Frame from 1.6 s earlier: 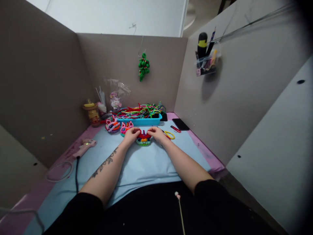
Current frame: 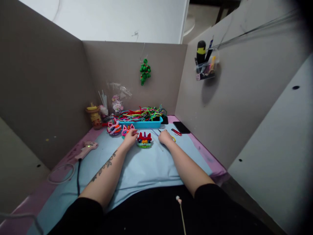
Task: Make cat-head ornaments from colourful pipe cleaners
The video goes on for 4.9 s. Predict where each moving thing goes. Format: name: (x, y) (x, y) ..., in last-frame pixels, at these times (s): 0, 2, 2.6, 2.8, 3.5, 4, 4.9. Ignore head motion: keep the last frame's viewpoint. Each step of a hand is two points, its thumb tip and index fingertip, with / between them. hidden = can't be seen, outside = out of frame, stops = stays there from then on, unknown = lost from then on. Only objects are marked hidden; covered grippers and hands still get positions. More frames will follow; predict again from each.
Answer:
left hand: (138, 135)/(138, 131) (135, 128)/(136, 127) (134, 129)/(133, 131) (132, 130)/(132, 133) (132, 133)/(131, 135) stops

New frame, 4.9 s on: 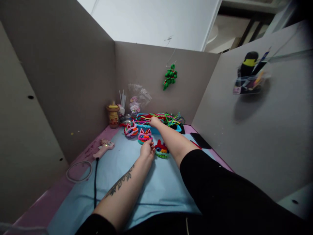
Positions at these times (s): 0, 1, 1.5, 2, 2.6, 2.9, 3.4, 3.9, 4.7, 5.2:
hot pink pipe cleaner: (148, 119) (167, 113) (172, 111) (168, 118) (134, 113) (132, 113) (151, 127) (149, 133) (143, 128) (146, 128)
left hand: (151, 140)/(151, 141) (152, 140)/(151, 142) (152, 139)/(152, 141) (153, 138)/(152, 139) (134, 112)/(138, 114) (119, 112)/(124, 113) (139, 123)/(141, 124) (142, 125)/(145, 127) (163, 139)/(161, 139) (163, 137)/(160, 138)
right hand: (148, 121)/(149, 122) (162, 116)/(164, 116) (163, 115)/(164, 115) (162, 120)/(161, 118) (153, 125)/(151, 125) (157, 122)/(157, 124) (172, 129)/(171, 122) (175, 143)/(171, 144) (168, 145)/(165, 144) (167, 146)/(165, 147)

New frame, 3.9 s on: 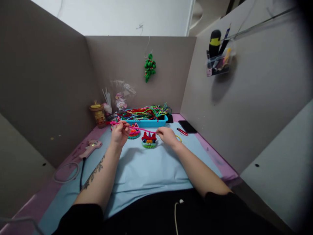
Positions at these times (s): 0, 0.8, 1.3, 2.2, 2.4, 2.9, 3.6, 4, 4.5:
hot pink pipe cleaner: (131, 127) (123, 124) (126, 123) (129, 121) (139, 120) (158, 123) (170, 127) stops
left hand: (123, 120)/(125, 122) (143, 131)/(143, 132) (143, 129)/(142, 131) (141, 130)/(141, 130) (144, 132)/(145, 134) (149, 139)/(148, 139) (148, 137)/(149, 138) (148, 135)/(147, 136) (149, 135)/(146, 137)
right hand: (158, 133)/(155, 134) (150, 135)/(147, 135) (149, 137)/(147, 138) (150, 139)/(148, 139) (150, 137)/(150, 138) (149, 138)/(151, 139) (153, 133)/(155, 133) stops

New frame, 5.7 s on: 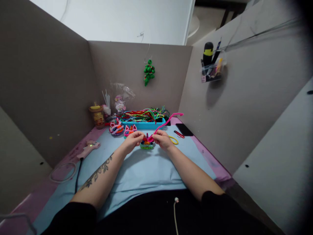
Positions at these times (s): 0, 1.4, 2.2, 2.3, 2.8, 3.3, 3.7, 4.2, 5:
hot pink pipe cleaner: (164, 125) (132, 120) (127, 127) (131, 128) (128, 129) (129, 129) (137, 130) (163, 122) (165, 137)
left hand: (145, 136)/(145, 137) (144, 134)/(141, 134) (141, 131)/(141, 133) (141, 131)/(140, 133) (138, 129)/(138, 132) (141, 130)/(140, 132) (144, 133)/(145, 131) (143, 137)/(143, 133) (145, 141)/(144, 137)
right hand: (152, 136)/(155, 138) (150, 137)/(147, 133) (151, 136)/(149, 138) (150, 136)/(149, 138) (154, 133)/(152, 135) (152, 131)/(151, 128) (158, 127)/(158, 128) (162, 127)/(161, 128) (147, 139)/(147, 140)

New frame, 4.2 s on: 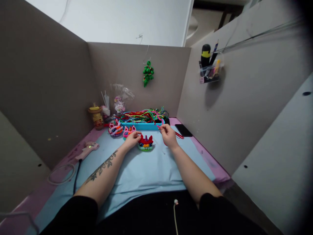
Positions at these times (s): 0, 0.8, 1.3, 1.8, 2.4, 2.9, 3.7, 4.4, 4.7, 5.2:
hot pink pipe cleaner: (162, 123) (164, 138) (164, 140) (164, 143) (165, 139) (161, 134) (162, 133) (160, 127) (153, 125) (138, 126)
left hand: (142, 138)/(142, 134) (144, 142)/(143, 138) (145, 141)/(143, 138) (145, 139)/(143, 139) (144, 139)/(144, 138) (144, 139)/(144, 139) (143, 139)/(144, 139) stops
right hand: (161, 128)/(160, 129) (147, 140)/(147, 141) (145, 142)/(146, 144) (148, 143)/(146, 141) (150, 142)/(145, 143) (148, 139)/(146, 140) (151, 139)/(152, 142) (148, 139)/(147, 138) (148, 138)/(147, 139) (146, 138)/(145, 139)

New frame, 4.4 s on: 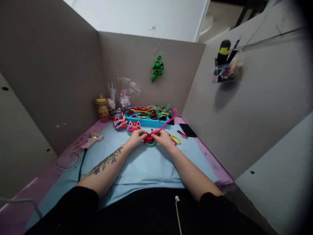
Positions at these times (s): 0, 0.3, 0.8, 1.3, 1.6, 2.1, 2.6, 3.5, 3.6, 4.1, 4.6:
hot pink pipe cleaner: (165, 124) (158, 122) (143, 122) (140, 122) (141, 122) (139, 123) (136, 124) (137, 124) (137, 124) (146, 121) (148, 114)
right hand: (152, 135)/(151, 134) (152, 134)/(150, 135) (150, 134)/(149, 135) (151, 135)/(147, 135) (153, 136)/(148, 136) (153, 137)/(148, 138) (162, 130)/(158, 128) (152, 137)/(149, 134) (151, 137)/(148, 134) (151, 133)/(150, 135) (152, 130)/(151, 132)

